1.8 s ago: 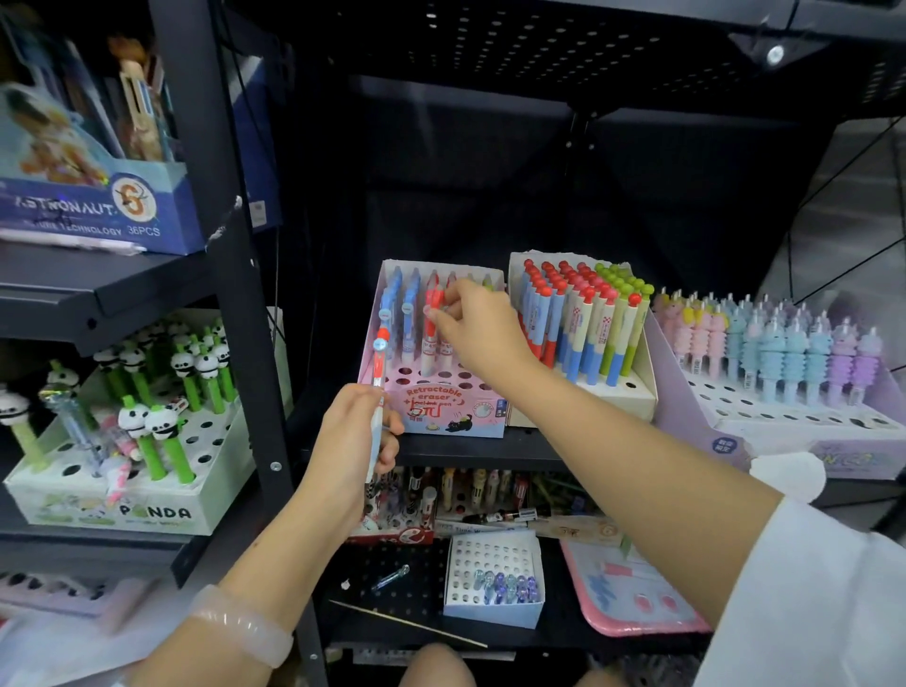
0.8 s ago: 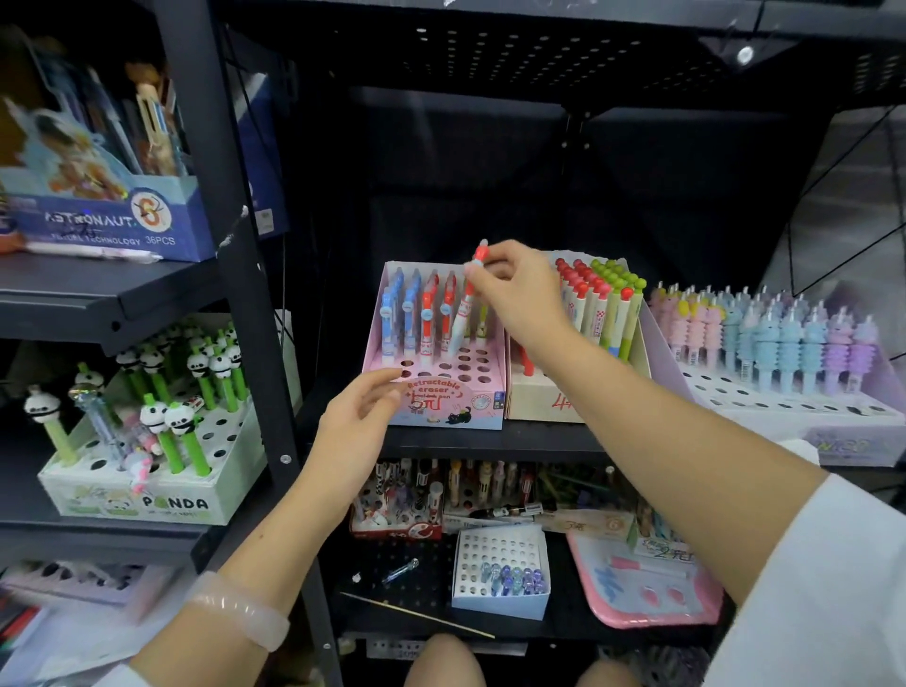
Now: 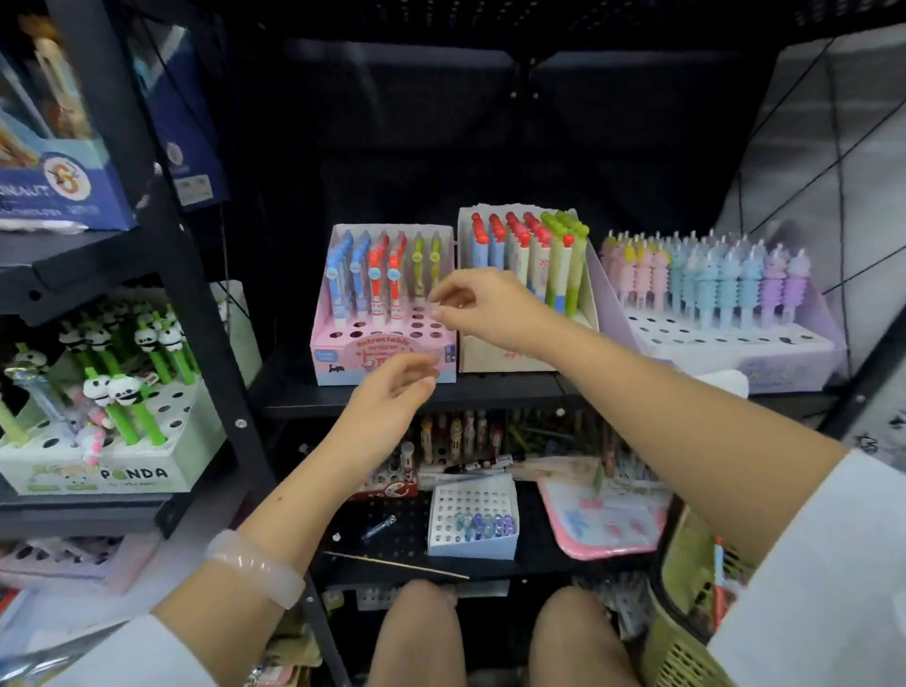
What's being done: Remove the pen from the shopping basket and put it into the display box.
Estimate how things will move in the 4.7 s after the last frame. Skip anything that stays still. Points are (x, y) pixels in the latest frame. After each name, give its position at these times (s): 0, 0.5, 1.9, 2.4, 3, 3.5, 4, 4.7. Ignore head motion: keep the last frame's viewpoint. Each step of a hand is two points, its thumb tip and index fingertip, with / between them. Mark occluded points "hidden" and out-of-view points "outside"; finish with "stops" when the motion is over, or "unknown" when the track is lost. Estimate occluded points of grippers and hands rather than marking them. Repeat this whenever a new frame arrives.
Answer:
green and white pen: hidden hidden hidden hidden hidden (715, 523) (640, 474) (554, 383)
pink and white pen: hidden hidden hidden hidden (851, 657) (724, 578) (630, 527) (547, 477)
green and white pen: hidden hidden hidden hidden (805, 539) (669, 469) (594, 417) (518, 372)
blue and white pen with red grip: hidden hidden hidden hidden (791, 548) (657, 490) (581, 442) (507, 403)
left hand: (432, 371)/(443, 354) (744, 500)/(762, 493) (900, 659)/(905, 663) (893, 632)/outside (845, 554)/(816, 534) (687, 446)/(696, 445) (626, 401)/(614, 379) (550, 366)/(548, 359)
right hand: (429, 305)/(427, 297) (770, 520)/(756, 520) outside outside (788, 565)/(802, 488) (693, 474)/(663, 439) (611, 392)/(587, 388) (546, 319)/(556, 310)

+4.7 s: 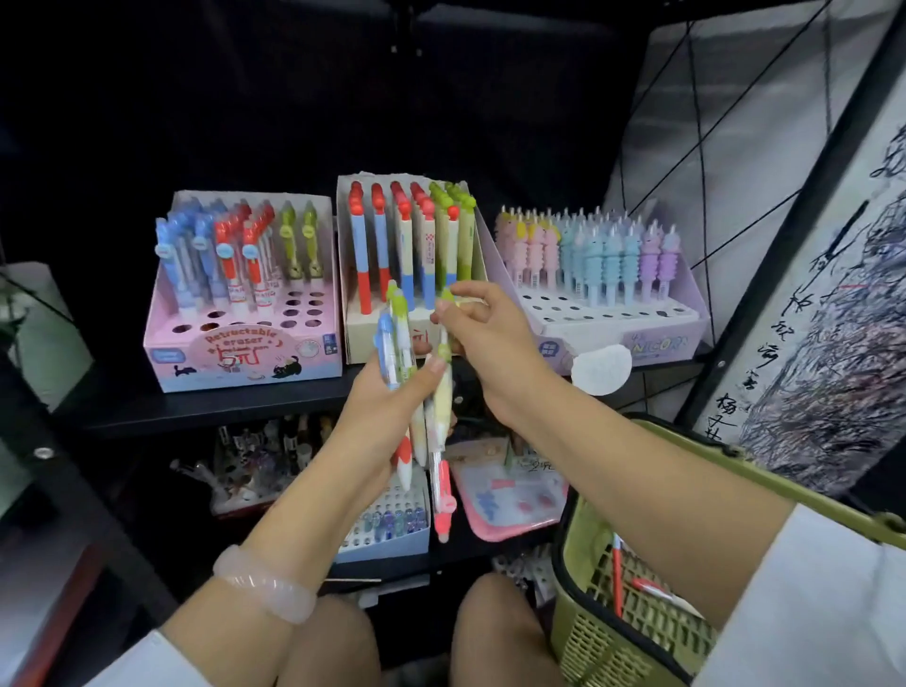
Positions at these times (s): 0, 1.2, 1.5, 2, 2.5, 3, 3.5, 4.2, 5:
green and white pen: (443, 371) (288, 246) (290, 253) stops
pink and white pen: (440, 475) (242, 403) (228, 370) (261, 287) (240, 259) (229, 273) stops
green and white pen: (406, 361) (144, 315) (101, 315) (140, 350) (108, 338) (105, 326) (244, 278) (308, 242) (286, 220)
green and white pen: hidden hidden hidden hidden (136, 326) (146, 321) (139, 298) (166, 293) (226, 284)
blue and white pen with red grip: (395, 397) (141, 358) (110, 347) (140, 387) (129, 395) (119, 385) (152, 371) (163, 364) (198, 359)
left hand: (439, 353)/(439, 345) (186, 311)/(190, 307) (140, 297)/(159, 302) (176, 329)/(175, 336) (159, 334)/(166, 345) (168, 332)/(160, 339) (180, 314)/(193, 312) (186, 309)/(214, 326) (226, 296)/(269, 312)
right hand: (434, 301)/(445, 290) (296, 229)/(296, 244) (213, 301)/(232, 332) (265, 246)/(251, 256) (201, 213)/(213, 227) (192, 261)/(223, 274) (248, 210)/(244, 228) (308, 206)/(312, 187) (245, 240)/(228, 238)

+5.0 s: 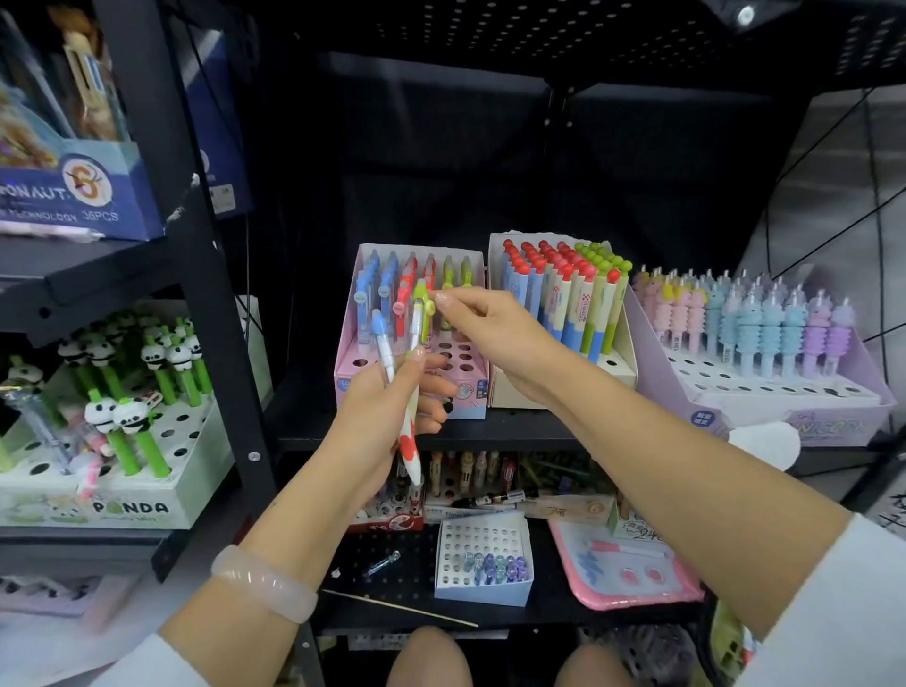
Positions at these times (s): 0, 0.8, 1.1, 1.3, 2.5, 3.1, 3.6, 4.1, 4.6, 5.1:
green and white pen: (419, 333) (464, 280) (464, 301) (465, 301) hidden hidden (468, 304) stops
blue and white pen with red grip: (396, 397) (361, 394) (370, 392) (375, 390) (388, 286) (388, 304) (387, 311) stops
left hand: (418, 343)/(447, 359) (365, 361)/(374, 375) (376, 357)/(386, 362) (385, 353)/(396, 354) (341, 371)/(346, 345) (353, 374)/(360, 345) (617, 471)/(645, 465) (866, 665)/(874, 664) outside outside
right hand: (434, 295)/(415, 291) (459, 247)/(461, 246) (449, 285)/(454, 293) (454, 282)/(462, 286) (390, 235)/(396, 229) (381, 293)/(393, 274) (657, 446)/(644, 439) outside outside outside

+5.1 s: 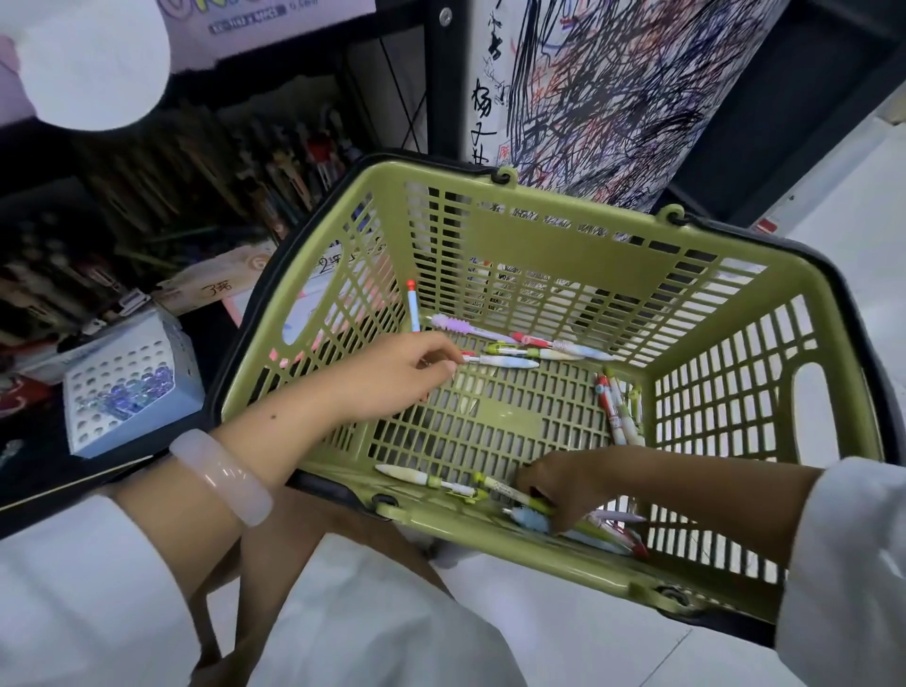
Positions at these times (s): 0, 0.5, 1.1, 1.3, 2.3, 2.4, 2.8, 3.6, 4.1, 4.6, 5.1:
red and white pen: hidden (599, 521) (306, 291) (162, 260) outside outside hidden hidden hidden hidden hidden
long green ball-top pen: (535, 504) (531, 486) (238, 110) outside hidden hidden hidden hidden hidden hidden outside
purple unicorn pen: hidden hidden (240, 231) outside outside outside hidden hidden hidden hidden hidden
blue unicorn pen: (552, 527) (540, 508) (228, 220) (16, 211) outside hidden hidden hidden hidden hidden outside
left hand: (458, 358)/(471, 358) (448, 342)/(469, 343) (313, 233)/(321, 250) (142, 206)/(159, 249) outside outside unknown
right hand: (526, 523)/(528, 502) (534, 507)/(525, 492) (239, 135)/(234, 132) (179, 148)/(115, 104) outside unknown

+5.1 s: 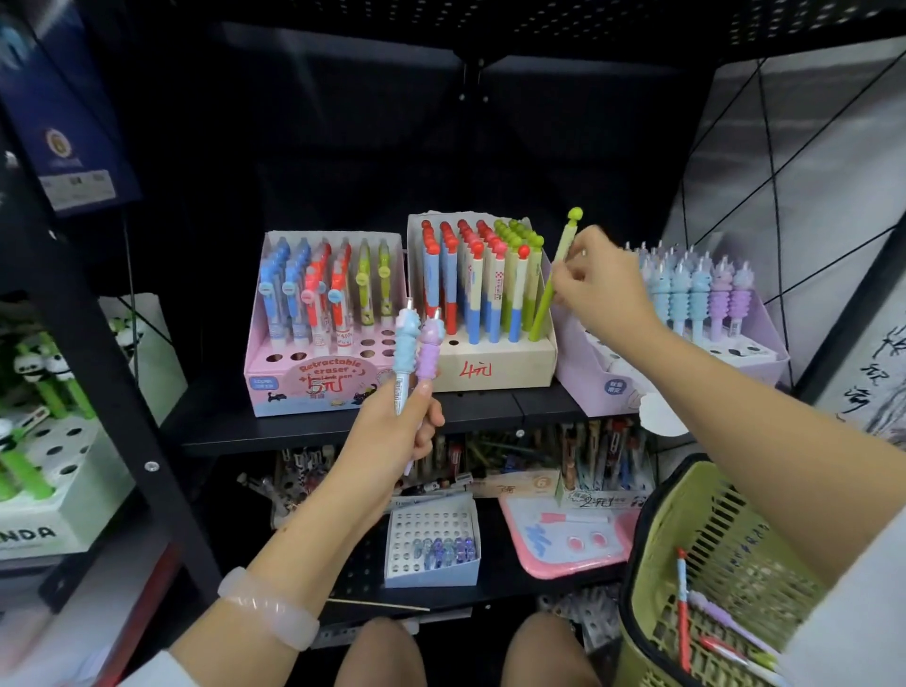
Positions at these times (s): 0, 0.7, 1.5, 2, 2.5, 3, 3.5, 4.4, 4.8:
long green ball-top pen: (555, 273) (540, 287) stops
purple unicorn pen: (426, 368) (527, 351) (766, 304) (743, 309) stops
blue unicorn pen: (405, 363) (494, 352) (662, 332) (658, 340) (656, 315) (705, 286) (677, 314) hidden hidden
purple unicorn pen: (728, 623) (728, 623) (728, 623) (728, 623) (728, 623) (728, 623) (728, 623) (728, 623) (721, 645)
green and white pen: (813, 686) (813, 686) (813, 686) (813, 686) (813, 686) (813, 686) (813, 686) outside outside
left hand: (423, 377)/(443, 389) (512, 367)/(529, 367) (652, 345)/(665, 370) (656, 362)/(668, 370) (648, 355)/(668, 350) (630, 390)/(653, 367) (641, 400)/(665, 380) (790, 614)/(781, 601) (773, 613)/(772, 602)
right hand: (556, 260)/(564, 265) (536, 304)/(532, 313) (767, 278)/(773, 261) (745, 301)/(748, 283) (659, 292)/(659, 279) (723, 247)/(728, 234) (677, 304)/(676, 289) outside/(786, 660) (762, 685)/(743, 636)

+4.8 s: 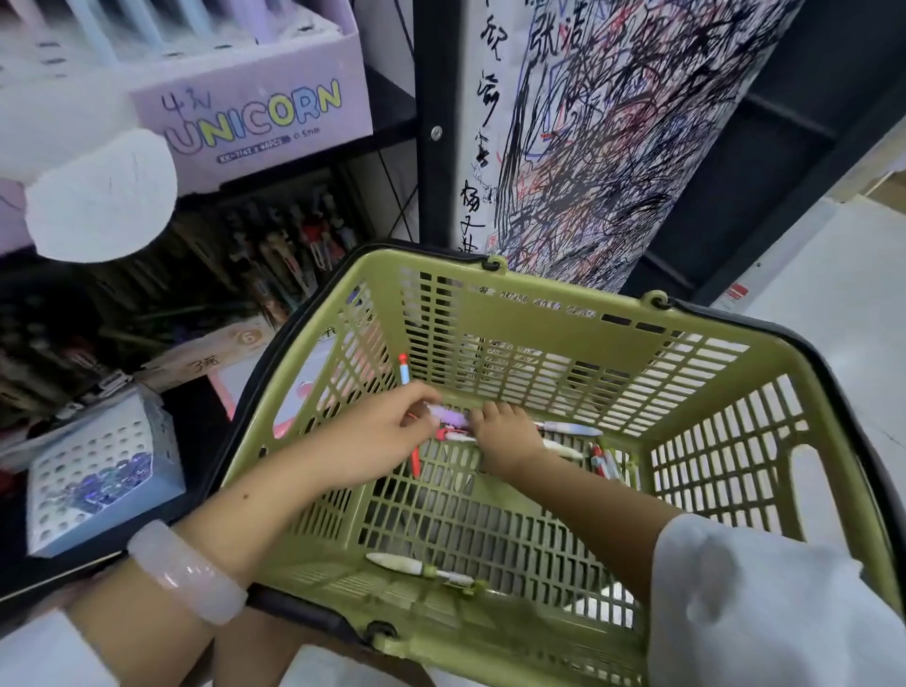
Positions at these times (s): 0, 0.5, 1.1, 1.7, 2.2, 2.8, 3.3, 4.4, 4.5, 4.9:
pink and white pen: (555, 426) (459, 365) (173, 357) outside hidden hidden hidden hidden hidden hidden
purple unicorn pen: (460, 419) (440, 341) (231, 259) outside hidden hidden hidden outside outside outside
green and white pen: (545, 443) (473, 472) (58, 443) hidden hidden hidden hidden hidden hidden hidden
left hand: (440, 410)/(451, 391) (450, 410)/(449, 377) (179, 303)/(244, 298) outside unknown
right hand: (488, 441)/(474, 405) (433, 367)/(423, 357) (182, 281)/(163, 328) outside unknown

